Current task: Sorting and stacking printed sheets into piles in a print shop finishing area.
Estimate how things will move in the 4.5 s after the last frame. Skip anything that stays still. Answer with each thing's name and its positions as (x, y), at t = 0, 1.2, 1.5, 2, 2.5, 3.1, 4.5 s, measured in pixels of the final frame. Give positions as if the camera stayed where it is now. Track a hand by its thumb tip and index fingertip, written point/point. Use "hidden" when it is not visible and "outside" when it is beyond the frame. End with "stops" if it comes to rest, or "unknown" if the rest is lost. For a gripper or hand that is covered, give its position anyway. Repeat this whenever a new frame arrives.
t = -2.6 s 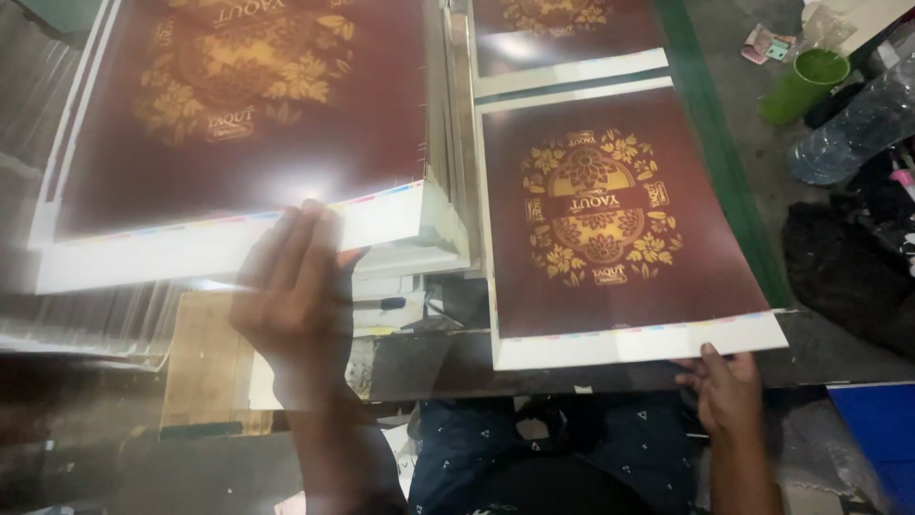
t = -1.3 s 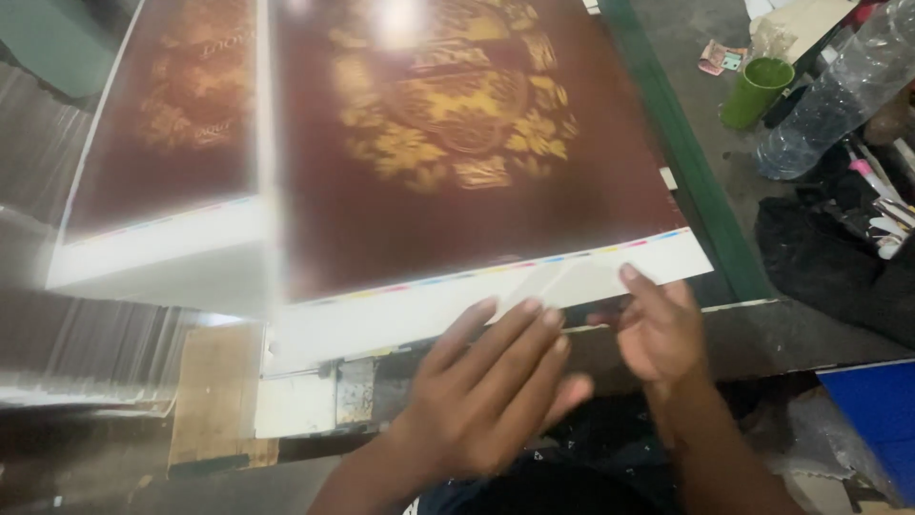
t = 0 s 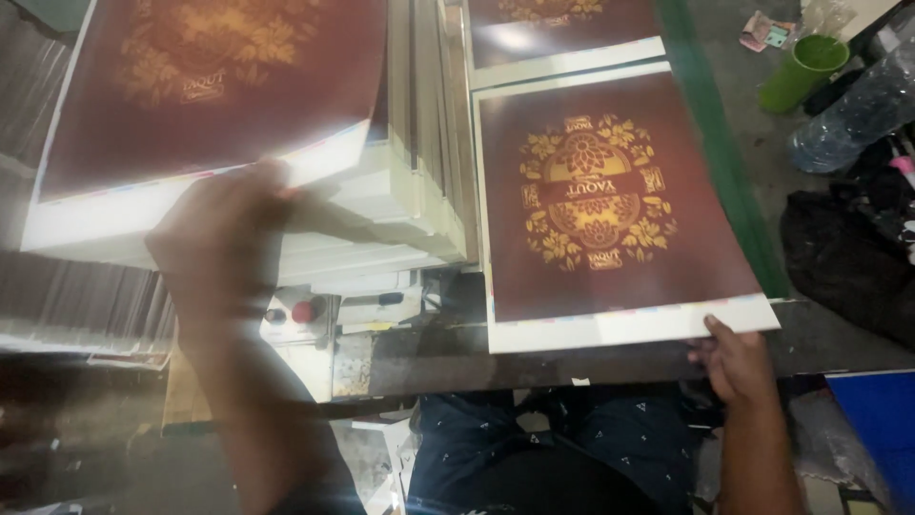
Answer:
maroon and gold printed sheet: (593, 190) (627, 59) (627, 59) (627, 59) (627, 59) hidden hidden
maroon and gold printed sheet: (214, 29) (424, 55) (544, 128) (620, 204) (593, 208) (564, 23) (564, 23)
maroon and gold printed sheet: hidden (230, 26) (230, 26) (230, 26) (229, 51) (257, 56) (613, 220)
left hand: (289, 189)/(276, 182) (543, 392)/(509, 335) (344, 270)/(308, 237) (331, 206)/(301, 184) (281, 178)/(279, 176) (371, 277)/(352, 251) (328, 213)/(284, 170)
right hand: (709, 320)/(713, 304) (622, 257)/(606, 246) (698, 312)/(697, 297) (762, 375)/(772, 355) (732, 350)/(740, 327) (690, 295)/(699, 281) (761, 376)/(766, 360)

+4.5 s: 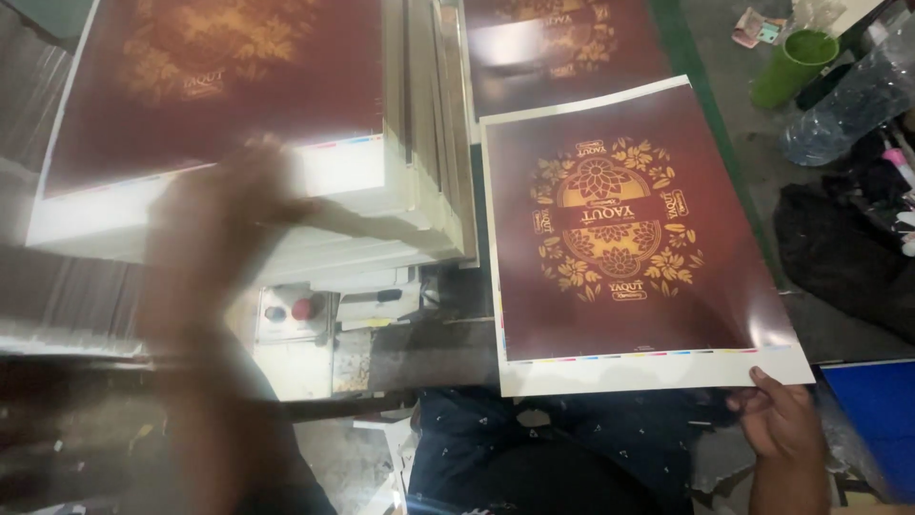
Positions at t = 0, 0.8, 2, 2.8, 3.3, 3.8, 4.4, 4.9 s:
maroon and gold printed sheet: (608, 217) (581, 169) (553, 21) (553, 21) (553, 21) hidden hidden hidden
maroon and gold printed sheet: (217, 29) (239, 51) (514, 120) (619, 215) (587, 178) (548, 33) stops
maroon and gold printed sheet: hidden hidden (213, 25) (214, 33) (241, 41) (279, 54) (524, 72) (625, 197)
left hand: (318, 215)/(273, 172) (318, 219)/(304, 199) (362, 320)/(322, 275) (258, 171)/(257, 177) (258, 183)/(269, 176) (410, 279)/(387, 254) (501, 356)/(480, 317) (327, 223)/(283, 176)
right hand: (757, 371)/(762, 355) (712, 288)/(707, 275) (696, 298)/(694, 278) (763, 370)/(769, 357) (708, 302)/(710, 286) (673, 288)/(672, 268) (687, 282)/(691, 268) (773, 365)/(779, 348)

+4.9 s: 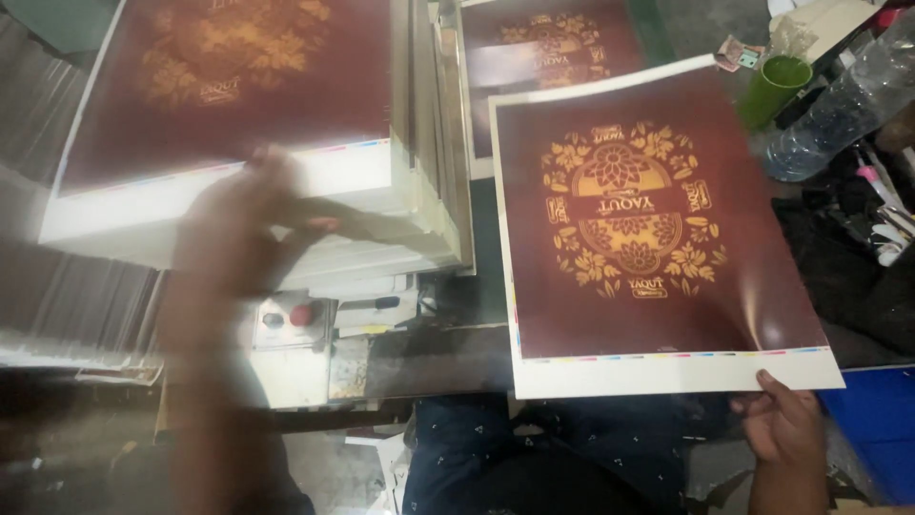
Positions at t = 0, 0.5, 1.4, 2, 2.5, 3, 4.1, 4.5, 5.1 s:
maroon and gold printed sheet: (625, 205) (613, 226) outside outside outside outside outside outside hidden
maroon and gold printed sheet: (236, 31) (210, 49) (285, 65) (429, 115) (619, 132) (591, 201) (546, 132) outside outside
maroon and gold printed sheet: hidden hidden (88, 112) (88, 112) (88, 112) (88, 112) (88, 112) (202, 2) outside
left hand: (332, 225)/(290, 178) (203, 144)/(213, 151) (375, 259)/(363, 239) (432, 435)/(418, 422) (263, 294)/(243, 303) (259, 299)/(253, 309) (350, 218)/(285, 156) (259, 192)/(254, 190) (527, 308)/(514, 256)
right hand: (763, 373)/(769, 357) (746, 380)/(748, 354) (688, 311)/(690, 291) (661, 268)/(653, 245) (781, 300)/(768, 289) (747, 370)/(757, 356) (664, 238)/(663, 229) (630, 299)/(626, 283) (569, 234)/(550, 222)

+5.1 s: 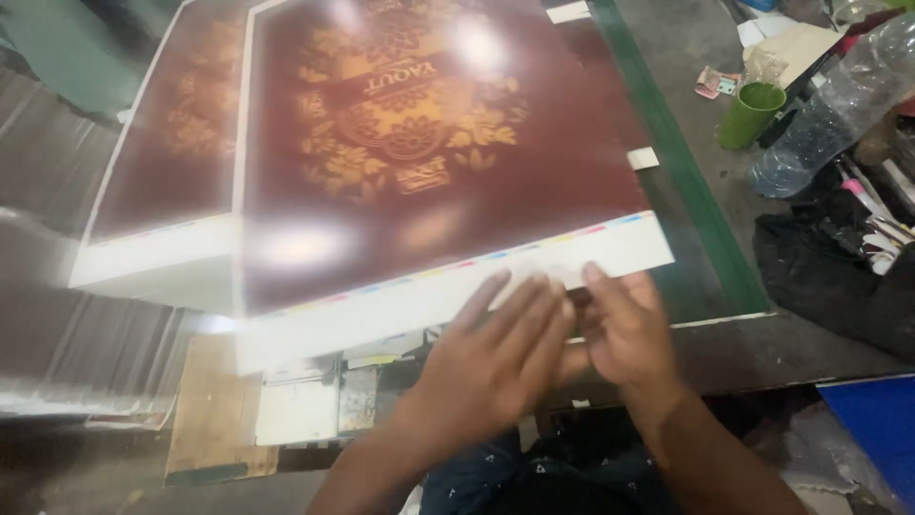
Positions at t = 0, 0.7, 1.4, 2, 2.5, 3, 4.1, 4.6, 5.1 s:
maroon and gold printed sheet: (407, 83) (597, 231) (571, 177) (548, 58) (548, 58) (548, 58) (548, 58) hidden hidden
maroon and gold printed sheet: (200, 93) (200, 93) (274, 87) (393, 106) (519, 161) (607, 246) (548, 79) stops
maroon and gold printed sheet: hidden hidden hidden (270, 93) (270, 93) (270, 93) (381, 117) (488, 134) (615, 226)
left hand: (564, 347)/(549, 297) (357, 252)/(314, 214) (311, 237)/(319, 224) (542, 296)/(532, 271) (362, 310)/(336, 284) (352, 254)/(324, 224) (521, 291)/(502, 274) (512, 480)/(480, 413) (362, 271)/(312, 217)
right hand: (592, 272)/(573, 260) (739, 388)/(744, 373) (687, 268)/(680, 262) (596, 301)/(576, 274) (678, 327)/(680, 303) (749, 387)/(756, 369) (616, 306)/(604, 285) (671, 307)/(668, 286) (772, 388)/(778, 372)

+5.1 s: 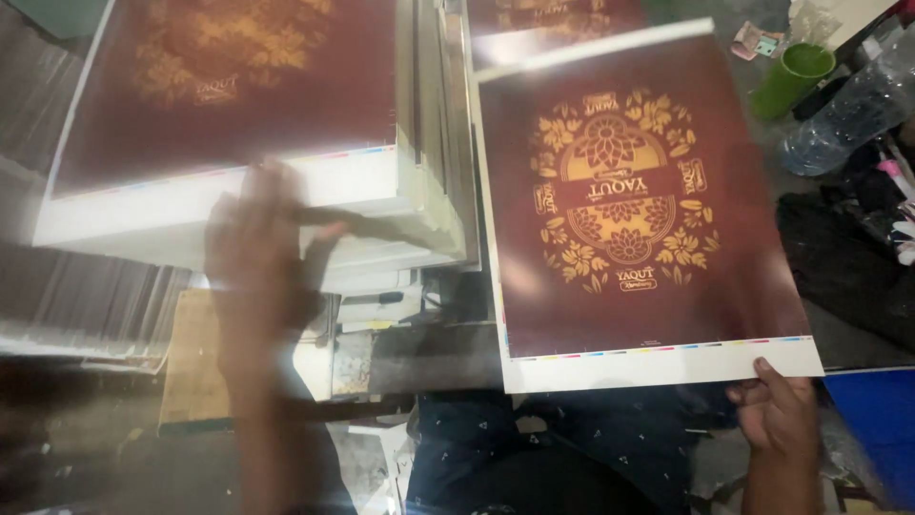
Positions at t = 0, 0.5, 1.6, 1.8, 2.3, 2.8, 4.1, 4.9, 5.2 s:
maroon and gold printed sheet: (618, 190) (590, 179) (632, 62) (632, 62) (632, 62) (632, 62) hidden hidden hidden
maroon and gold printed sheet: (232, 29) (230, 40) (386, 60) (459, 84) (619, 184) (589, 184) (559, 30) stops
maroon and gold printed sheet: hidden hidden (134, 61) (134, 61) (134, 61) (220, 57) (426, 88) (605, 223) (590, 190)
maroon and gold printed sheet: hidden hidden hidden hidden hidden hidden (149, 80) (149, 80) (221, 65)
left hand: (342, 232)/(286, 171) (300, 195)/(284, 173) (584, 367)/(561, 303) (501, 422)/(452, 350) (363, 233)/(296, 162) (320, 204)/(308, 195) (582, 443)/(557, 372) (341, 215)/(294, 169) (324, 215)/(297, 190)
right hand: (759, 361)/(767, 346) (713, 302)/(717, 285) (619, 264)/(603, 237) (662, 281)/(656, 257) (762, 362)/(771, 342) (715, 312)/(719, 294) (649, 265)/(639, 244) (758, 359)/(763, 339) (716, 303)/(717, 286)

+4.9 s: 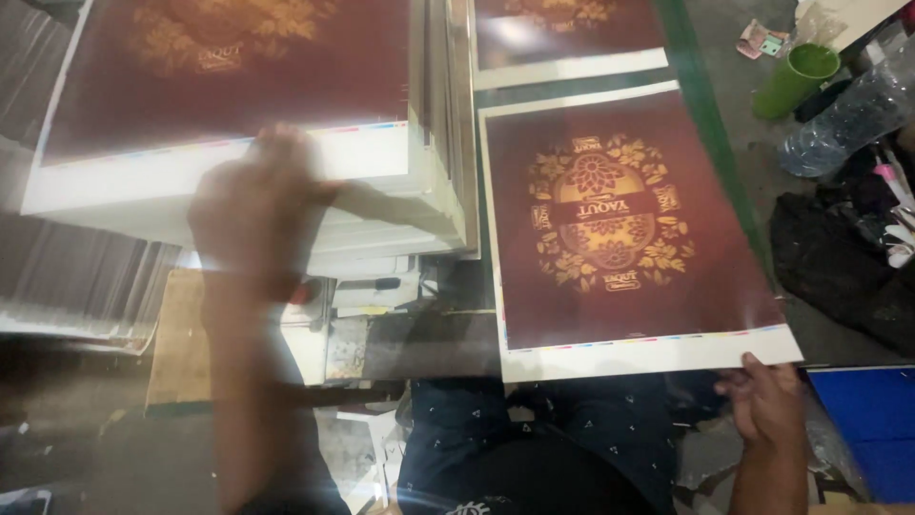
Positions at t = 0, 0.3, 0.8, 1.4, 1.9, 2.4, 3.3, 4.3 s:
maroon and gold printed sheet: (603, 207) (591, 172) (566, 1) (566, 1) (566, 1) (566, 1) (566, 1) hidden
maroon and gold printed sheet: (229, 21) (221, 19) (216, 2) (393, 37) (557, 116) (605, 204) (583, 110) (583, 110)
maroon and gold printed sheet: hidden hidden hidden (237, 18) (237, 18) (237, 18) (256, 24) (588, 138)
left hand: (339, 193)/(293, 144) (322, 192)/(295, 166) (280, 137)/(266, 130) (579, 320)/(566, 264) (349, 241)/(324, 206) (331, 185)/(303, 151) (327, 154)/(322, 146) (323, 223)/(260, 185)
right hand: (747, 355)/(753, 336) (708, 299)/(710, 282) (679, 280)/(689, 267) (610, 246)/(592, 219) (706, 308)/(708, 291) (735, 347)/(739, 331) (667, 273)/(669, 260) (715, 325)/(720, 304)

